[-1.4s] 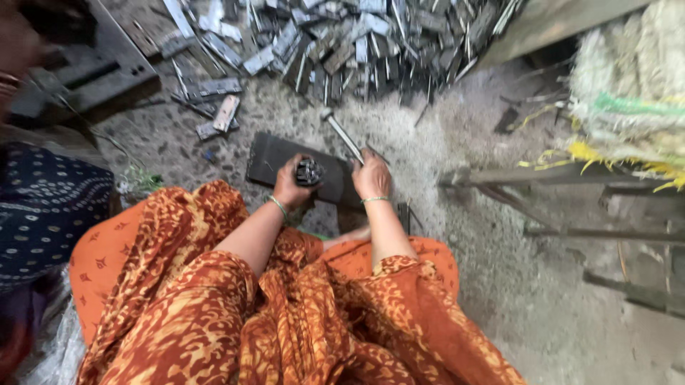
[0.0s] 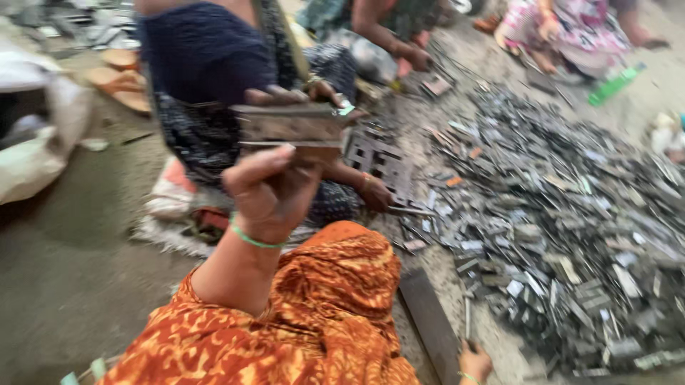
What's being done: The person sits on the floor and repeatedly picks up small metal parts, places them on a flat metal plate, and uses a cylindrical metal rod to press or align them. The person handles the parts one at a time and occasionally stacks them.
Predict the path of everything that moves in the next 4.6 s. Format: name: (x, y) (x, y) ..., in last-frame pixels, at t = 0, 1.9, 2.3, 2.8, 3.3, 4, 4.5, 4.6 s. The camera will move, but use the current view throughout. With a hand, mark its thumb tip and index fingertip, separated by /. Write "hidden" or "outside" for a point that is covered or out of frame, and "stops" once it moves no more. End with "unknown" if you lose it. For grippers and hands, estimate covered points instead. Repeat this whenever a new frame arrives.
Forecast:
metal rod with bolt head: (468, 318) (467, 318) (467, 325) (482, 338) (480, 329) (478, 335) stops
left hand: (283, 164)/(277, 104) outside (361, 159)/(332, 117) (453, 277)/(480, 243) (418, 305)/(438, 270) (417, 324)/(435, 293) (412, 322)/(429, 295) (411, 321)/(426, 296)
right hand: (461, 333)/(468, 332) (462, 317)/(468, 312) (478, 341)/(488, 332) (486, 375)/(510, 372) (472, 357)/(492, 357) (485, 330)/(500, 334) (486, 336)/(494, 336) (480, 335)/(492, 338)

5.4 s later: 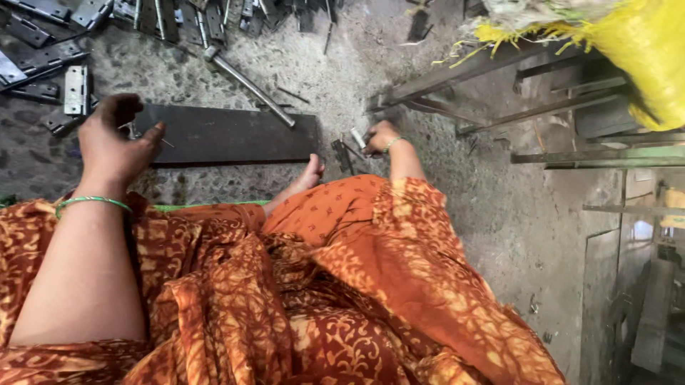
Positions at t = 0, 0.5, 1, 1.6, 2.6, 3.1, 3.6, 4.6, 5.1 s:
small metal hinge piece: (359, 139) (346, 112) hidden hidden hidden hidden hidden hidden hidden
steel hinge: hidden hidden hidden outside (223, 108) (187, 125) (168, 129) (157, 136) (149, 130)
dark metal hinge piece: hidden hidden hidden hidden (260, 109) (347, 116) hidden hidden hidden
steel hinge: hidden hidden hidden hidden hidden hidden hidden outside (277, 54)
left hand: (161, 126)/(134, 103) (173, 123)/(149, 98) (194, 139)/(175, 111) (197, 153)/(182, 126) (189, 95)/(191, 94) (169, 100)/(163, 95) (167, 116)/(143, 98) (157, 120)/(162, 117) (153, 110)/(153, 106)
right hand: (361, 151)/(364, 143) (336, 115)/(336, 110) outside/(308, 0) outside (249, 116)/(248, 113) (354, 122)/(361, 116) (326, 104)/(328, 103) outside (288, 72)/(285, 73)

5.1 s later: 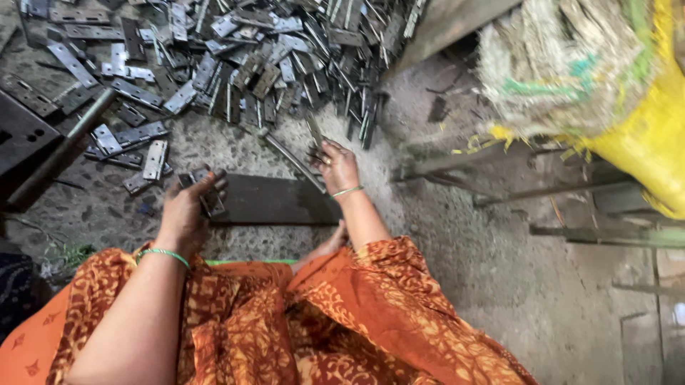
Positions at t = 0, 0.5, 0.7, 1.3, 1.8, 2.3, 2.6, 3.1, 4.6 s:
steel hinge: (203, 192) (197, 184) (193, 187) (216, 181) (218, 177) (207, 173) (206, 173) (205, 172) (196, 173)
steel hinge: (316, 133) (286, 170) (285, 186) (257, 200) (255, 190) (245, 180) (244, 181) (247, 182) (235, 177)
left hand: (210, 177)/(211, 173) (210, 175)/(205, 171) (214, 174)/(202, 168) (247, 181)/(228, 173) (243, 189)/(227, 164) (229, 180)/(216, 159) (234, 180)/(214, 155) (241, 181)/(212, 150) (229, 175)/(202, 156)
right hand: (324, 147)/(321, 148) (296, 175)/(292, 178) (292, 177)/(289, 182) (267, 191)/(264, 195) (273, 192)/(265, 193) (269, 204)/(265, 202) (267, 203)/(268, 204) (274, 198)/(275, 200) (269, 201)/(272, 202)

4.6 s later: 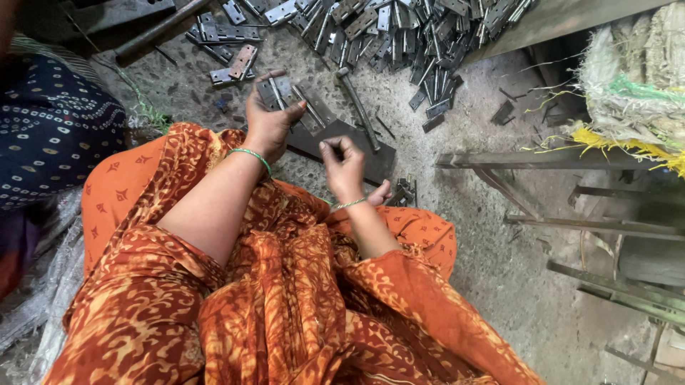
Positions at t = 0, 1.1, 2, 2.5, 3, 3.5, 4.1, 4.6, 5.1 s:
steel hinge: (276, 93) (264, 116) (259, 108) (268, 100) (271, 99) (271, 101) hidden hidden hidden
steel hinge: (308, 109) (273, 139) hidden hidden hidden hidden hidden hidden hidden
steel hinge: (433, 123) (428, 130) (391, 103) (327, 134) (334, 135) (326, 132) (286, 119) (267, 128) (257, 133)
left hand: (304, 105)/(286, 78) (287, 122)/(278, 114) (277, 101)/(275, 104) (288, 99)/(284, 99) (293, 101)/(287, 96) (294, 106)/(284, 98) (290, 104)/(295, 105) (274, 123)/(268, 116) (268, 119)/(252, 112)
right hand: (327, 145)/(329, 147) (419, 129)/(426, 132) (399, 104)/(399, 98) (329, 139)/(336, 130) (342, 133)/(342, 131) (339, 136)/(341, 134) (352, 116)/(353, 109) (416, 123)/(429, 116) (410, 121)/(416, 122)

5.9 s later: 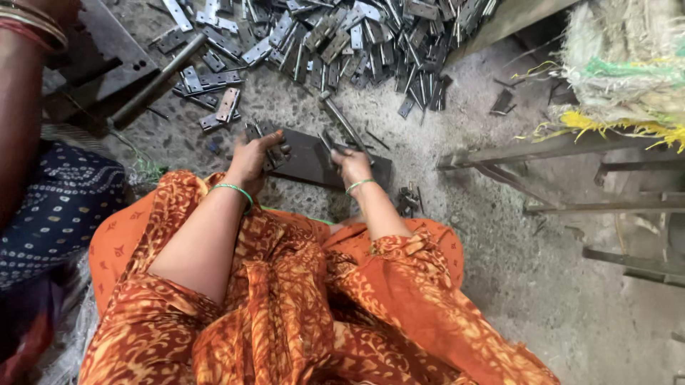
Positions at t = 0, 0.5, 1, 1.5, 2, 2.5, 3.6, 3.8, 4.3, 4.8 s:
steel hinge: (330, 147) (315, 138) (280, 151) (272, 161) (271, 159) (271, 146) (269, 147) (268, 147) (273, 147) (269, 136)
steel hinge: (407, 107) (407, 107) (407, 107) (409, 112) (409, 116) (373, 105) (331, 151) (327, 154) (321, 142) (306, 163)
left hand: (278, 134)/(277, 132) (286, 131)/(284, 129) (281, 156)/(280, 152) (273, 166)/(270, 158) (273, 160)/(266, 156) (281, 140)/(274, 135) (282, 135)/(275, 131) (281, 135)/(273, 131) (297, 146)/(280, 137) (298, 144)/(280, 131)
right hand: (329, 148)/(329, 148) (325, 150)/(327, 142) (387, 115)/(389, 113) (392, 112)/(412, 114) (393, 124)/(402, 129) (375, 118)/(373, 116) (338, 147)/(338, 147) (337, 147)/(337, 146) (334, 148)/(333, 148) (313, 166)/(310, 158)

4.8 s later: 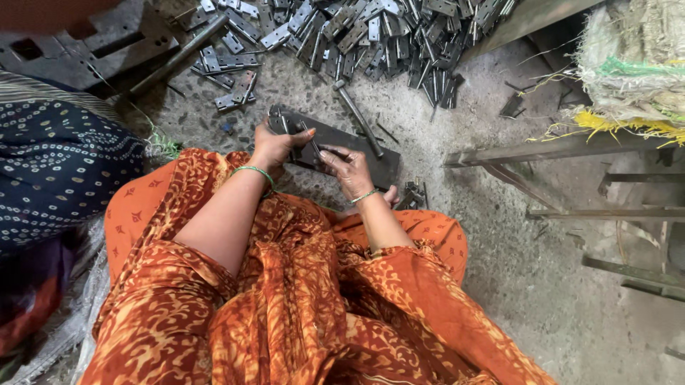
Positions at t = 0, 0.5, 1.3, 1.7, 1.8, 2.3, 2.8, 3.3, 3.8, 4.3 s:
steel hinge: (319, 151) (315, 151) (314, 145) (318, 145) (318, 145) (320, 146) (287, 152) (276, 158) (266, 157) (269, 157)
left hand: (311, 132)/(293, 119) (314, 137)/(293, 118) (317, 140)/(293, 119) (317, 142)/(298, 121) (314, 142)/(297, 121) (309, 139)/(295, 120) (292, 135)/(298, 132) (283, 147)/(277, 139) (269, 146)/(258, 140) (276, 145)/(261, 140)
right hand: (324, 156)/(321, 149) (323, 149)/(317, 149) (326, 148)/(322, 159) (330, 146)/(327, 153) (330, 146)/(326, 153) (334, 145)/(326, 149) (370, 113)/(373, 111) (435, 115)/(444, 115) stops

